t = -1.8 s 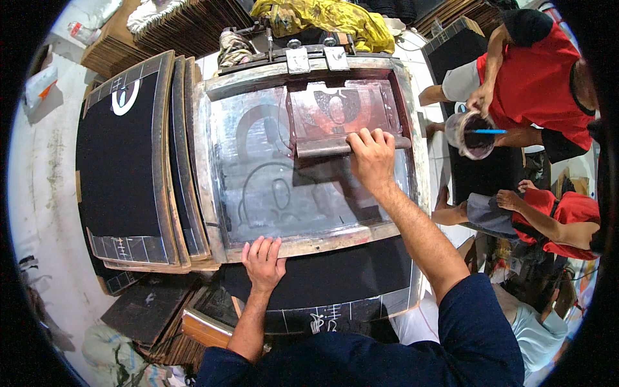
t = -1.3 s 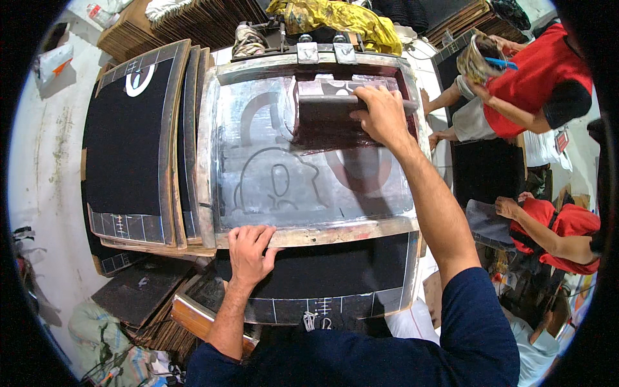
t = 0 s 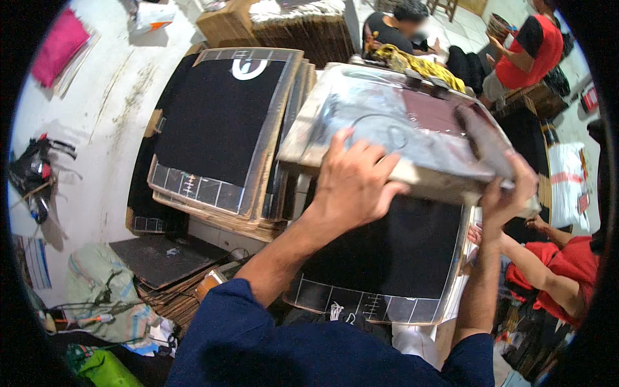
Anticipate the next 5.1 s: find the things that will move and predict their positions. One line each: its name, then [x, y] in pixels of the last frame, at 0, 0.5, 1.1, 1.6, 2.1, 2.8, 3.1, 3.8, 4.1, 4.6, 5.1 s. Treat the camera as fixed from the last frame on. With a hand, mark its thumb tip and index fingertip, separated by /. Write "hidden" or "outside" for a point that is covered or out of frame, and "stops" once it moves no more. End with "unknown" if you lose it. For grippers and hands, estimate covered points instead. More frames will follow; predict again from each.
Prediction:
ink-stained squeegee: [488, 143] [507, 8] outside outside [506, 27] hidden hidden hidden [517, 61] [434, 171] [430, 122]
hinged screen-printing frame: [401, 131] [424, 42] [425, 38] [428, 45] [433, 52] [426, 48] [440, 67] [422, 66] [436, 72] [394, 169] [389, 171]
board with black printed shirt: [222, 131] [222, 128] [223, 131] [283, 187] [325, 220] [342, 202] [373, 210] [385, 211] [384, 258] stops
left hand: [392, 191]/[387, 164] [257, 209]/[249, 189] [252, 210]/[264, 183] [367, 261]/[377, 239] [259, 280]/[242, 283] [253, 249]/[251, 262] [298, 251]/[279, 254] [305, 250]/[277, 249] [320, 221]/[296, 212] [323, 213]/[327, 217] [345, 239]/[351, 222]
right hand: [500, 171]/[507, 152] [519, 21]/[526, 11] [500, 2]/outside [494, 3]/outside [506, 14]/[513, 5] [505, 5]/outside outside outside [506, 56]/[513, 42] [436, 177]/[435, 166] [431, 127]/[432, 120]

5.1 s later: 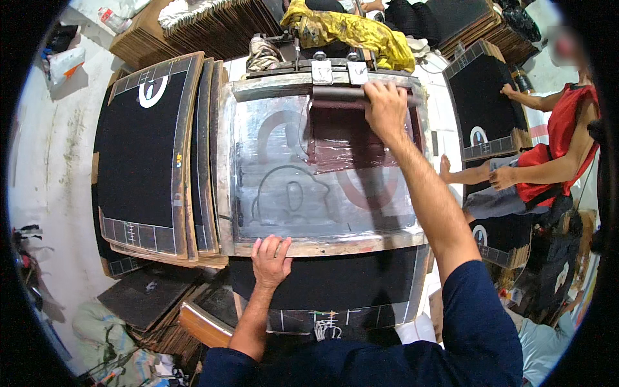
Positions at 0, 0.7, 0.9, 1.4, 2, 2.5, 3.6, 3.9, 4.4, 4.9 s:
ink-stained squeegee: [363, 97] [359, 93] [360, 131] [362, 142] [352, 87] [366, 161] hidden hidden hidden hidden
hinged screen-printing frame: [324, 166] [323, 171] [322, 171] [325, 167] [328, 169] [332, 169] outside stops
board with black printed shirt: [145, 160] [145, 160] [145, 160] [145, 160] [145, 160] [145, 160] [143, 162] [134, 171] [175, 210] [257, 222]
left hand: [289, 256]/[289, 239] [288, 258]/[289, 243] [288, 257]/[289, 241] [289, 256]/[287, 238] [288, 258]/[286, 242] [291, 255]/[287, 239] [183, 246]/[171, 226] [156, 247]/[153, 226] [255, 287]/[253, 263] [211, 294]/[205, 299]
right hand: [367, 103]/[365, 94] [358, 106]/[363, 94] [368, 134]/[366, 124] [365, 146]/[365, 135] [357, 95]/[356, 80] [374, 175]/[371, 159] unknown

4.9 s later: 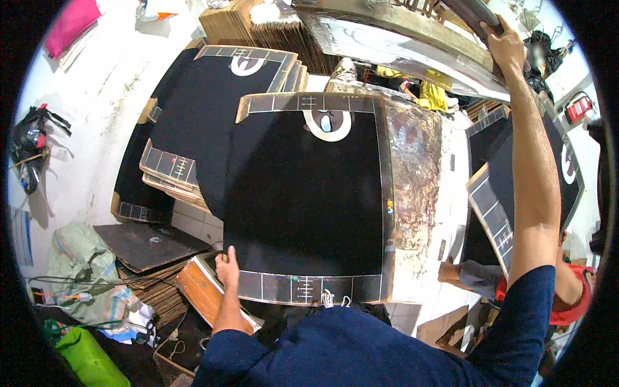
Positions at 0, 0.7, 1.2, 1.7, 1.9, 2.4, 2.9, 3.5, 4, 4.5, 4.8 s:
ink-stained squeegee: [476, 15] hidden hidden [460, 93] [419, 168] [406, 144] [405, 149] [406, 151] [408, 145] [406, 119] [403, 124]
hinged screen-printing frame: [406, 46] [405, 58] [402, 53] [412, 111] [394, 145] [374, 160] [373, 163] [373, 162] [377, 158] stops
board with black printed shirt: [305, 193] [366, 203] [366, 200] [368, 234] stops
left hand: [236, 248]/[225, 253] [286, 244]/[266, 241] [289, 245]/[263, 238] [305, 172]/[312, 158] [295, 170]/[313, 178] [329, 222]/[331, 201] [324, 222]/[329, 205] [324, 220]/[329, 205] [328, 215]/[332, 198] stops
right hand: [481, 21]/[490, 11] [480, 21]/[491, 10] [482, 13]/[493, 3] [470, 111]/[474, 98] [432, 175]/[430, 161] [406, 146]/[410, 139] [410, 147]/[410, 140] [410, 152]/[411, 144] [410, 150]/[411, 141] [408, 127]/[409, 117] [409, 133]/[408, 123]

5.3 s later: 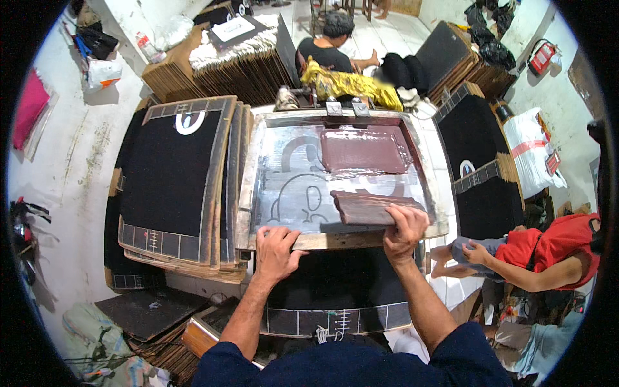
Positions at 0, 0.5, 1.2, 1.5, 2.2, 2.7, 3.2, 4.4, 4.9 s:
ink-stained squeegee: [377, 210] [405, 38] outside outside outside hidden hidden [362, 164] [362, 164]
hinged screen-printing frame: [340, 177] [350, 98] [333, 50] [323, 51] [329, 51] [334, 66] [318, 65] [337, 187] [333, 192]
board with black printed shirt: [176, 182] [176, 179] [174, 181] [189, 189] [275, 247] [322, 230] [334, 232] [342, 274] [342, 274]
left hand: [305, 249]/[298, 232] [212, 231]/[199, 223] [205, 264]/[204, 237] [248, 270]/[248, 239] [233, 317]/[221, 322] [254, 283]/[237, 286] [270, 280]/[247, 281] [315, 259]/[302, 241] [306, 264]/[303, 248]
right hand: [394, 220]/[389, 203] [429, 54]/[435, 38] outside outside outside outside outside [363, 170]/[366, 158] [367, 163]/[365, 154]

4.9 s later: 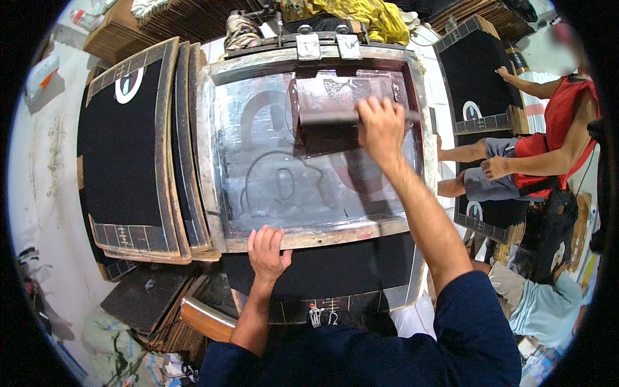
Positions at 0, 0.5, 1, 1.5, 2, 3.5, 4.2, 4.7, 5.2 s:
ink-stained squeegee: [354, 117] [352, 99] [356, 121] [345, 70] [353, 101] outside hidden hidden hidden
hinged screen-printing frame: [314, 150] [313, 153] [316, 153] [315, 154] [315, 152] [264, 72] outside outside outside
board with black printed shirt: [131, 155] [131, 155] [131, 155] [131, 155] [131, 155] [131, 155] [125, 159] [214, 217] [264, 201]
left hand: [287, 244]/[280, 230] [285, 245]/[280, 232] [286, 248]/[280, 233] [286, 252]/[281, 235] [287, 251]/[282, 236] [152, 210]/[133, 207] [168, 249]/[167, 222] [298, 304]/[289, 286] [213, 286]/[215, 293]
right hand: [362, 115]/[359, 103] [361, 103]/[358, 93] [361, 122]/[362, 111] [352, 82]/[351, 65] [362, 103]/[357, 89] [511, 16]/outside unknown

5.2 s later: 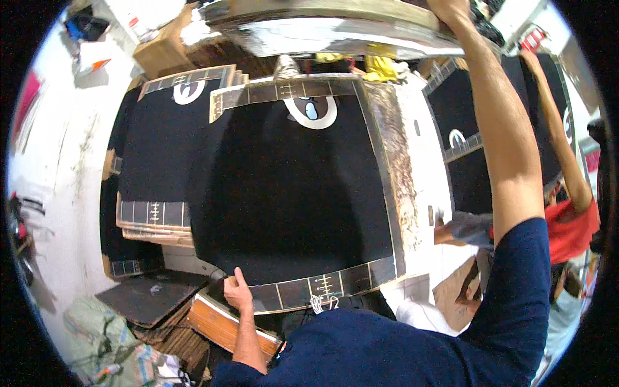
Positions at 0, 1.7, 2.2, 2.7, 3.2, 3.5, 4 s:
ink-stained squeegee: hidden [378, 133] [362, 104] [367, 127] [368, 135] [369, 138] [369, 125]
hinged screen-printing frame: [339, 27] [339, 149] [338, 150] [336, 154] [335, 152] [337, 147] [341, 145]
board with black printed shirt: [295, 193] [349, 237] stops
left hand: [239, 267]/[237, 279] [264, 200]/[274, 205] [312, 222]/[309, 204] [310, 223]/[307, 208] [309, 223]/[306, 206] [311, 218]/[308, 201] [314, 216]/[311, 199]
right hand: outside [389, 143]/[383, 129] [361, 111]/[365, 100] [368, 130]/[369, 119] [373, 135]/[371, 124] [375, 139]/[371, 129] [372, 130]/[370, 118]

